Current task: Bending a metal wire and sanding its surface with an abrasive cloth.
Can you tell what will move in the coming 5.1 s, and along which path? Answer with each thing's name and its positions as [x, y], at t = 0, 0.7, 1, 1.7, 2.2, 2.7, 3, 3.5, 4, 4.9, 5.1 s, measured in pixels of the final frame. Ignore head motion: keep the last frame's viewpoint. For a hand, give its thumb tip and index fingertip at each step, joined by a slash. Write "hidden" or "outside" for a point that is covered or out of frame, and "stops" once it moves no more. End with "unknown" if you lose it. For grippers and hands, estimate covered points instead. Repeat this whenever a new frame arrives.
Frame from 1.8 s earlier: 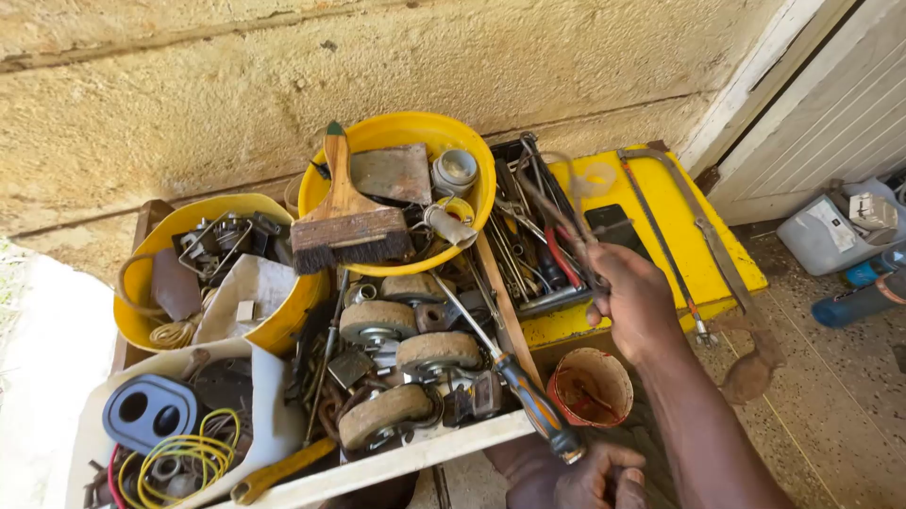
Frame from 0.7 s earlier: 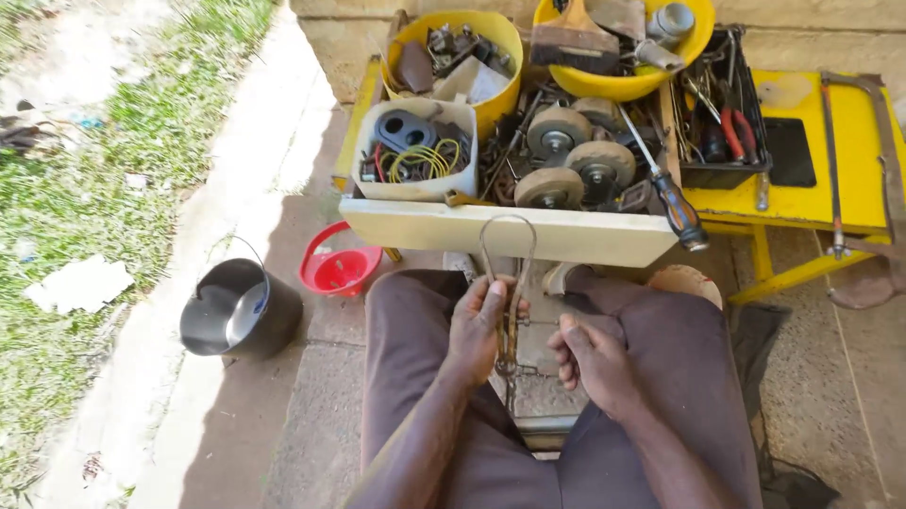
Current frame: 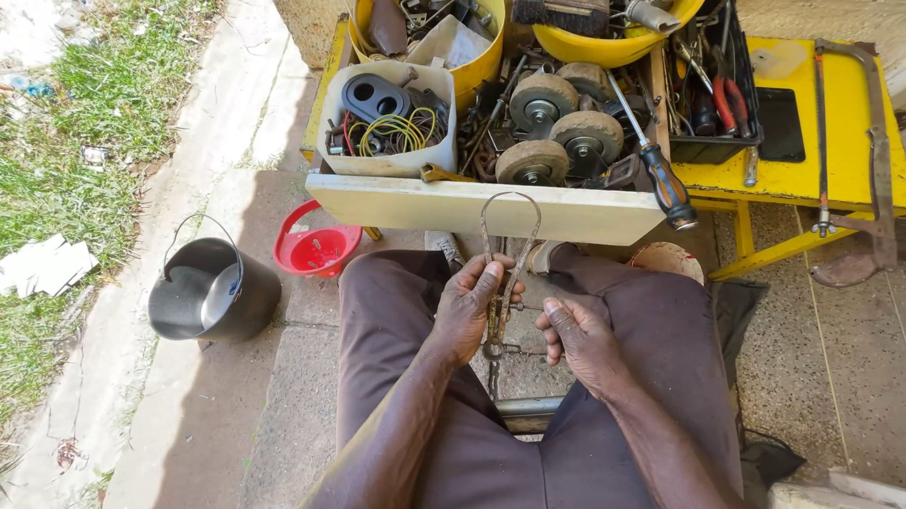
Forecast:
curved metal wire calipers: [503, 276] [498, 273] [509, 271] [505, 279] [498, 279] [492, 284] [483, 276] [478, 272] [481, 268] [513, 278] [518, 286]
red-handled pliers: [726, 93] [726, 93] [726, 93] [726, 93] [753, 103] [831, 278] [579, 341] [603, 333] [573, 198] [562, 187] [562, 187]
left hand: [497, 263]/[510, 260] [490, 262]/[503, 263] [503, 264]/[515, 262] [516, 283]/[512, 269] [506, 276]/[504, 275] [501, 276]/[496, 274] [489, 269]/[487, 270] [478, 264]/[483, 264] [480, 264]/[491, 259] [504, 269]/[520, 265] [515, 276]/[529, 271]
right hand: [548, 304]/[539, 324] [546, 300]/[539, 321] [556, 303]/[553, 328] [763, 118]/[768, 126] [786, 111]/[771, 101] [799, 290]/[790, 319] [599, 370]/[582, 372] [602, 372]/[586, 354] [574, 227]/[588, 203] [527, 312]/[510, 335] [514, 315]/[505, 343]

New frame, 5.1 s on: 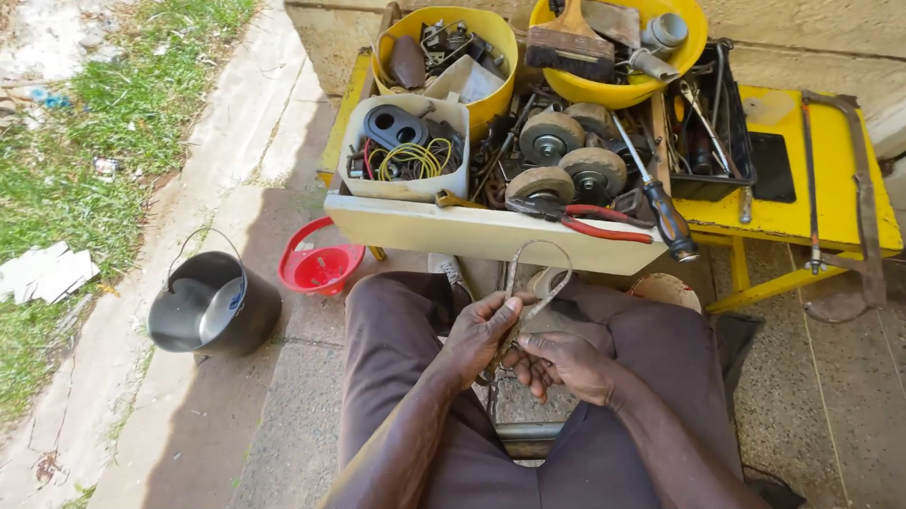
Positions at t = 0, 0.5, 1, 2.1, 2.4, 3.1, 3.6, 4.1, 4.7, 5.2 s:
left hand: [520, 298]/[533, 294] [509, 296]/[523, 309] [503, 290]/[519, 301] [495, 284]/[514, 296] stops
right hand: [518, 336]/[509, 364] [506, 355]/[513, 351] [518, 343]/[514, 358] [519, 334]/[510, 350] [511, 348]/[516, 341] [507, 351]/[514, 333] [510, 346]/[516, 333] [511, 346]/[517, 331] [506, 345]/[514, 330] [512, 349]/[521, 334]

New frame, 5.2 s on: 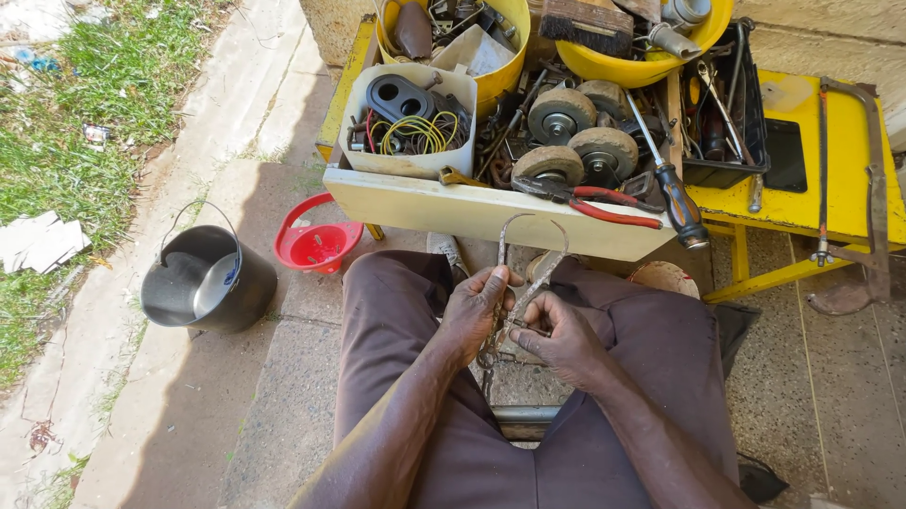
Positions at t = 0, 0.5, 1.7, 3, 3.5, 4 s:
curved metal wire calipers: [515, 286] [512, 287] [510, 262] hidden hidden [541, 263]
left hand: [501, 267]/[518, 280] [499, 267]/[516, 280] [518, 282]/[523, 288] unknown
right hand: [513, 333]/[522, 319] [514, 332]/[520, 321] [566, 285]/[565, 289] [644, 253]/[633, 261] [627, 257]/[621, 266] [558, 300]/[558, 301]

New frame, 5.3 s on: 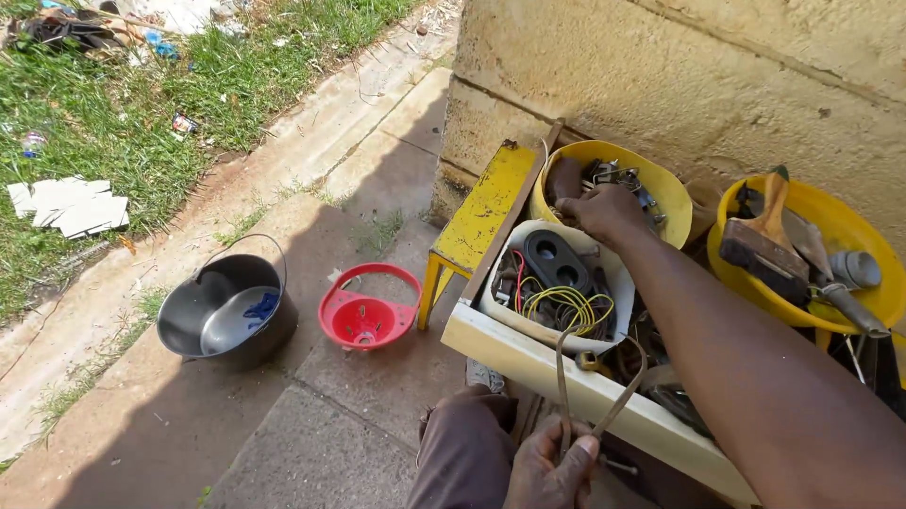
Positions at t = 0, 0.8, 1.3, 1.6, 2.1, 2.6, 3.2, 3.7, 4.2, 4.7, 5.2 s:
curved metal wire calipers: [587, 403] [592, 419] [630, 493] [603, 478] [591, 434] [600, 462] outside outside outside outside outside
brown and green abrasive cloth: [565, 180] [724, 273] [701, 504] [691, 462] [667, 228] [667, 475] outside outside [652, 498] outside [671, 494]
looped beige band: hidden [736, 253] outside [707, 496] [647, 253] stops
left hand: [593, 431]/[591, 441] [606, 460]/[592, 450] outside outside/[604, 504] [602, 468]/[597, 470] [614, 496]/[605, 488] outside outside outside outside outside
right hand: [554, 202]/[582, 223] [761, 306]/[731, 289] outside/[703, 506] [746, 503]/[712, 465] [709, 236]/[700, 216] [692, 503]/[693, 482] outside outside outside outside outside

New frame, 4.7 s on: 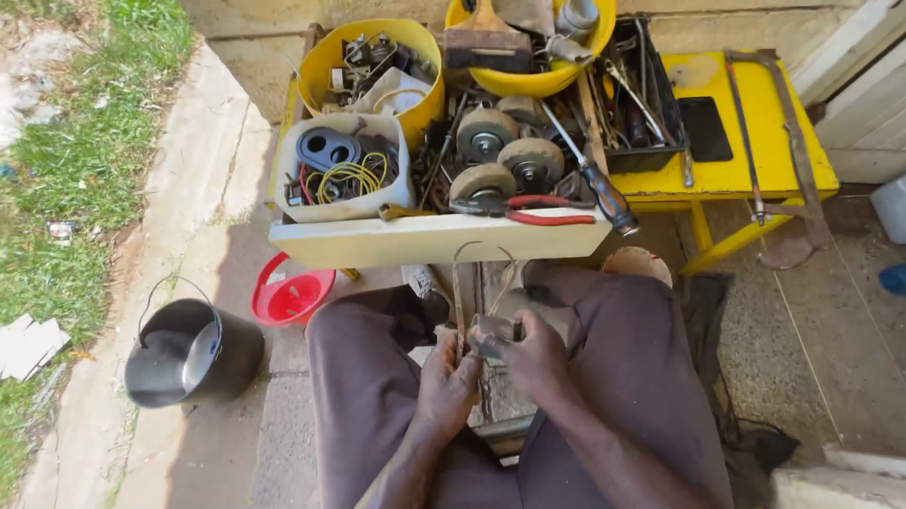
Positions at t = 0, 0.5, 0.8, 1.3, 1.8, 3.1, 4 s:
curved metal wire calipers: [476, 311] [480, 319] [477, 317] [482, 306] [495, 311] [498, 324] [485, 301]
brown and green abrasive cloth: [494, 335] [526, 276] [526, 275] [494, 327] [526, 307] [499, 335] [489, 326]
left hand: [471, 352]/[480, 347] [478, 358]/[481, 353] [474, 349]/[474, 345] [487, 345]/[489, 340] [496, 355]/[501, 342] [505, 350]/[505, 337] [475, 334]/[488, 328]
right hand: [478, 336]/[505, 329] [515, 273]/[533, 282] [507, 273]/[535, 286] [478, 324]/[516, 312] [506, 296]/[533, 294] [498, 320]/[532, 314] [488, 331]/[481, 312]

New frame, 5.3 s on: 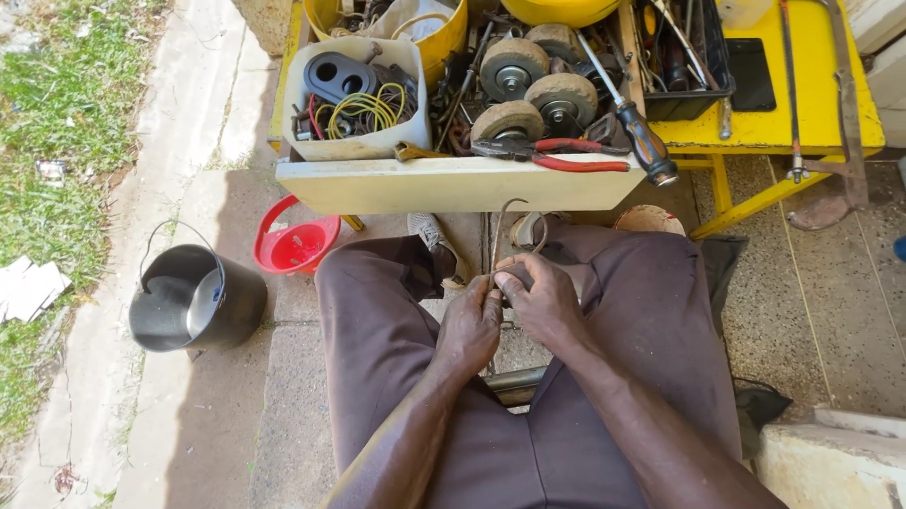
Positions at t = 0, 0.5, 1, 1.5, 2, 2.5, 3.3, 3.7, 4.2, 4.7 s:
curved metal wire calipers: [507, 257] [507, 258] [517, 269] [514, 278] [524, 275] [535, 285] [505, 275] [506, 253] [534, 257] [546, 247]
brown and green abrasive cloth: [514, 277] [516, 272] [511, 286] [549, 262] [587, 240] [586, 231] [543, 239] [573, 241] [544, 274] [549, 260]
left hand: [496, 289]/[505, 276] [500, 292]/[505, 281] [508, 311]/[517, 310] [502, 313]/[504, 319] [507, 303]/[516, 291] [513, 321]/[521, 298] [493, 305]/[498, 293] [498, 300]/[486, 271] [516, 308]/[522, 274] [511, 295]/[465, 236]
right hand: [500, 277]/[501, 266] [502, 272]/[501, 266] [498, 288]/[499, 280] [500, 294]/[503, 286] [569, 233]/[576, 229] [567, 229]/[593, 220] [550, 267]/[528, 237] [565, 256]/[567, 243] [534, 273]/[545, 265] [528, 260]/[540, 245]

